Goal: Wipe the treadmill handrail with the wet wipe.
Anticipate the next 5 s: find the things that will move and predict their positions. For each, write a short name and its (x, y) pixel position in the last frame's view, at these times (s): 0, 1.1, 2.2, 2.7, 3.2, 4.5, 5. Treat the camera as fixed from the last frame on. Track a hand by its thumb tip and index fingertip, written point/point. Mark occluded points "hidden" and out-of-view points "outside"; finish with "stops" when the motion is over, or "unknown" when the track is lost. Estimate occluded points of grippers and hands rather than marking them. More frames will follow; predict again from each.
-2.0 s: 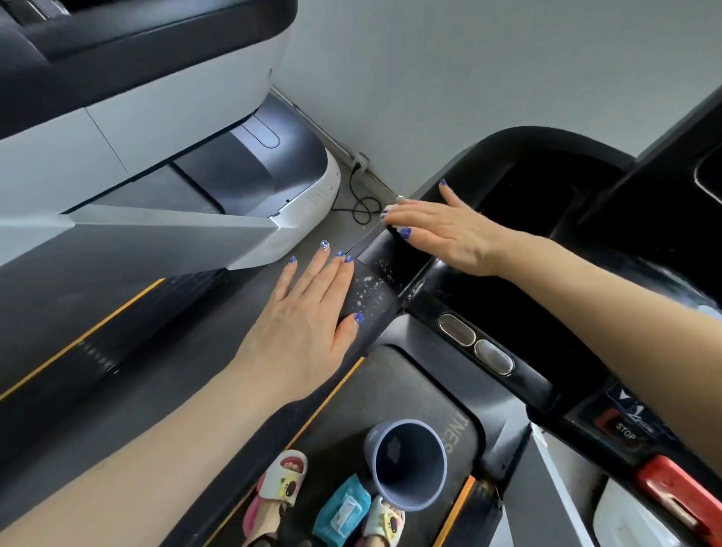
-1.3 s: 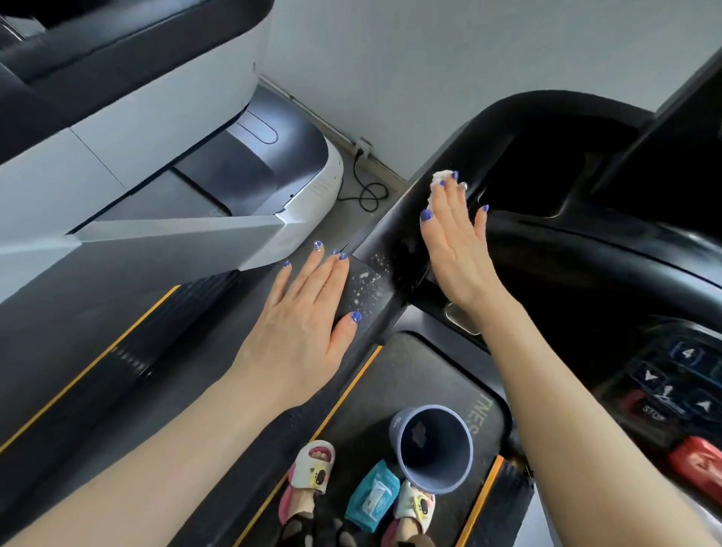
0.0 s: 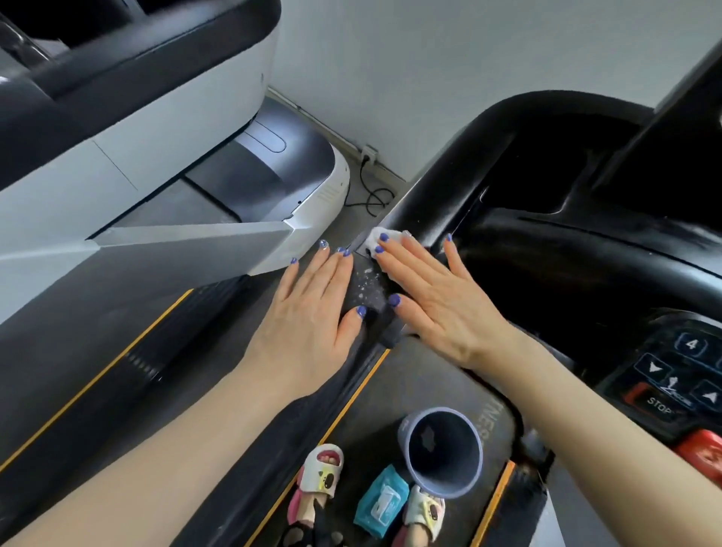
white wet wipe: (381, 238) (426, 221) hidden (332, 253) (391, 273) (348, 270) (329, 259)
left hand: (355, 304)/(343, 253) (354, 304)/(343, 255) (309, 351)/(299, 301) stops
right hand: (392, 291)/(379, 245) (433, 269)/(423, 221) (320, 254)/(329, 260) (359, 276)/(338, 245) (360, 320)/(394, 271) (356, 320)/(352, 261) (334, 305)/(336, 256)

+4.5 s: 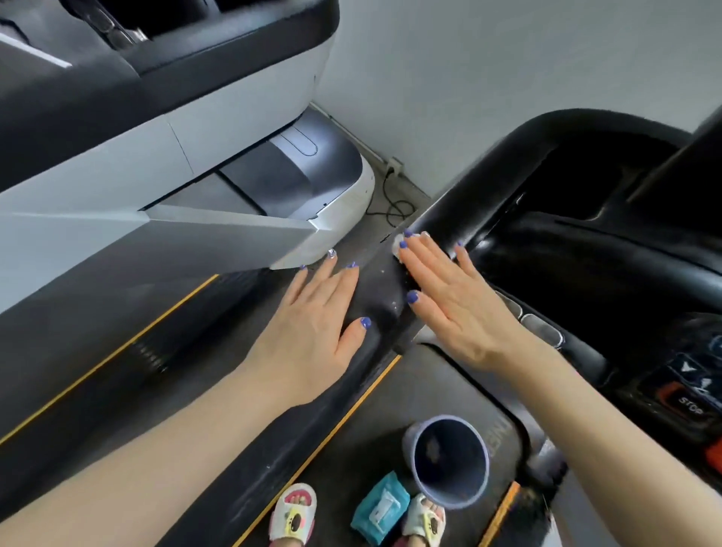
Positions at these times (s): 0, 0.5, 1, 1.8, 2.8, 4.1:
white wet wipe: (399, 245) (381, 235) (391, 236) (402, 253) (432, 301) (385, 271)
left hand: (360, 315)/(352, 266) (356, 315)/(350, 271) (336, 341)/(330, 291) (312, 359)/(312, 307) stops
right hand: (407, 289)/(401, 240) (385, 275)/(385, 235) (381, 286)/(391, 235) (405, 287)/(404, 242) (396, 323)/(435, 300) (374, 327)/(389, 273)

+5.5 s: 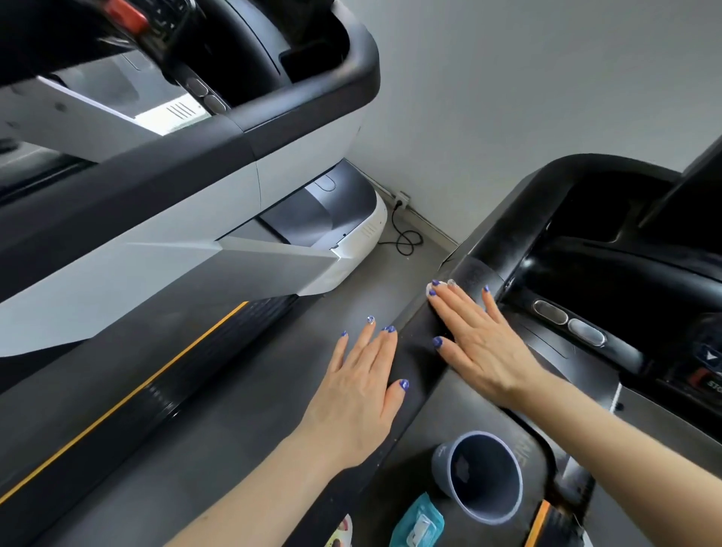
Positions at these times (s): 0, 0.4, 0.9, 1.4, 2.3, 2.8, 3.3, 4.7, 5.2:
white wet wipe: (433, 289) (426, 283) (473, 287) (492, 301) (465, 370) (480, 353) (472, 365) (388, 475) (388, 479)
left hand: (403, 377)/(393, 324) (400, 378)/(390, 326) (401, 377)/(391, 329) (401, 380)/(413, 339) (428, 363)/(442, 325) (424, 362)/(440, 326) (424, 363)/(442, 326) (378, 435)/(394, 387) (379, 435)/(395, 386)
right hand: (436, 335)/(429, 291) (431, 309)/(424, 272) (455, 322)/(473, 283) (473, 332)/(488, 298) (446, 399)/(456, 367) (463, 372)/(473, 348) (467, 390)/(463, 359) (354, 539)/(382, 471) (353, 535)/(386, 474)

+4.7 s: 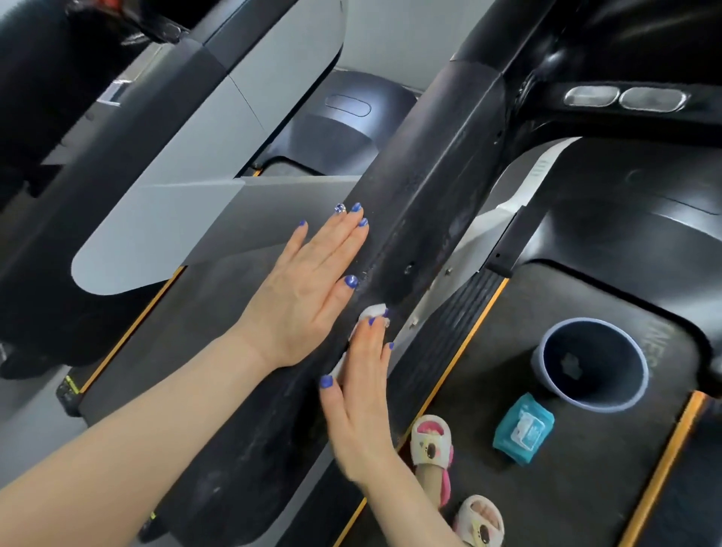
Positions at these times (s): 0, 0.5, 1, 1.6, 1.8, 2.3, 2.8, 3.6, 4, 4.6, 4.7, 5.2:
white wet wipe: (371, 314) (379, 322) (373, 293) (374, 293) (303, 384) (364, 361) (280, 407) (305, 267) (274, 292) (311, 229) (305, 231) (257, 298)
left hand: (344, 272)/(359, 224) (345, 271)/(359, 223) (343, 270)/(359, 221) (337, 277)/(357, 224) (298, 322)/(322, 266) (294, 329)/(316, 276) (237, 403)/(264, 343) (213, 433)/(233, 376) (207, 432)/(218, 374) (199, 441)/(209, 382) (203, 445)/(210, 383) (190, 467)/(214, 396)
right hand: (331, 366)/(373, 315) (342, 369)/(383, 321) (337, 344)/(377, 293) (332, 326)/(389, 286) (248, 434)/(318, 378) (327, 385)/(364, 358) (210, 459)/(303, 390) (314, 317)/(321, 257) (293, 342)/(290, 283) (323, 272)/(322, 221) (306, 284)/(319, 227) (253, 356)/(269, 290)

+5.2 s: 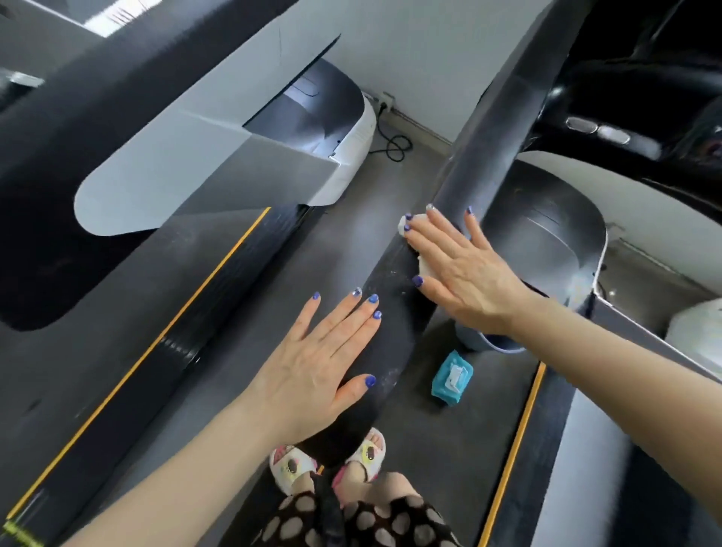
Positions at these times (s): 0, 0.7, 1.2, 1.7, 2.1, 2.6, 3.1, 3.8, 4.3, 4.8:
white wet wipe: (410, 229) (425, 264) (415, 257) (395, 287) (352, 358) (347, 422) (336, 408) (337, 421) (362, 416) (332, 449)
left hand: (366, 369)/(371, 312) (372, 352)/(377, 311) (393, 245)/(429, 227) (391, 245)/(429, 239) (399, 287)/(435, 269) (398, 299)/(436, 286) (379, 331)/(418, 311) (352, 398)/(396, 351) (355, 399)/(396, 352) (364, 384)/(400, 352)
right hand: (416, 275)/(407, 226) (441, 294)/(418, 254) (428, 281)/(416, 250) (381, 312)/(405, 272) (319, 388)/(364, 342) (295, 412)/(356, 425) (292, 403)/(335, 417) (299, 409)/(340, 439) (322, 413)/(374, 430) (303, 442)/(331, 449)

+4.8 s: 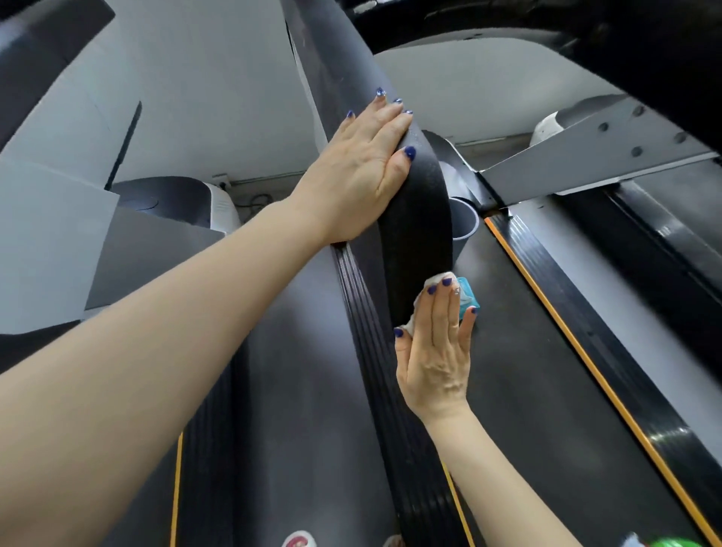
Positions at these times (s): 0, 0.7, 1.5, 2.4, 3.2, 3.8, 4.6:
white wet wipe: (434, 285) (393, 182) (354, 172) (349, 204) (355, 246) (344, 240) (346, 176)
left hand: (401, 145)/(401, 110) (349, 137)/(363, 101) (324, 224)/(325, 173) (354, 235)/(323, 194) (370, 260)/(347, 237) (358, 250)/(339, 236) (353, 199)/(334, 167)
right hand: (406, 320)/(433, 280) (395, 234)/(401, 175) (383, 186)/(346, 145) (355, 186)/(323, 159) (318, 139)/(316, 110) (325, 144)/(310, 125) (326, 123)/(318, 97)

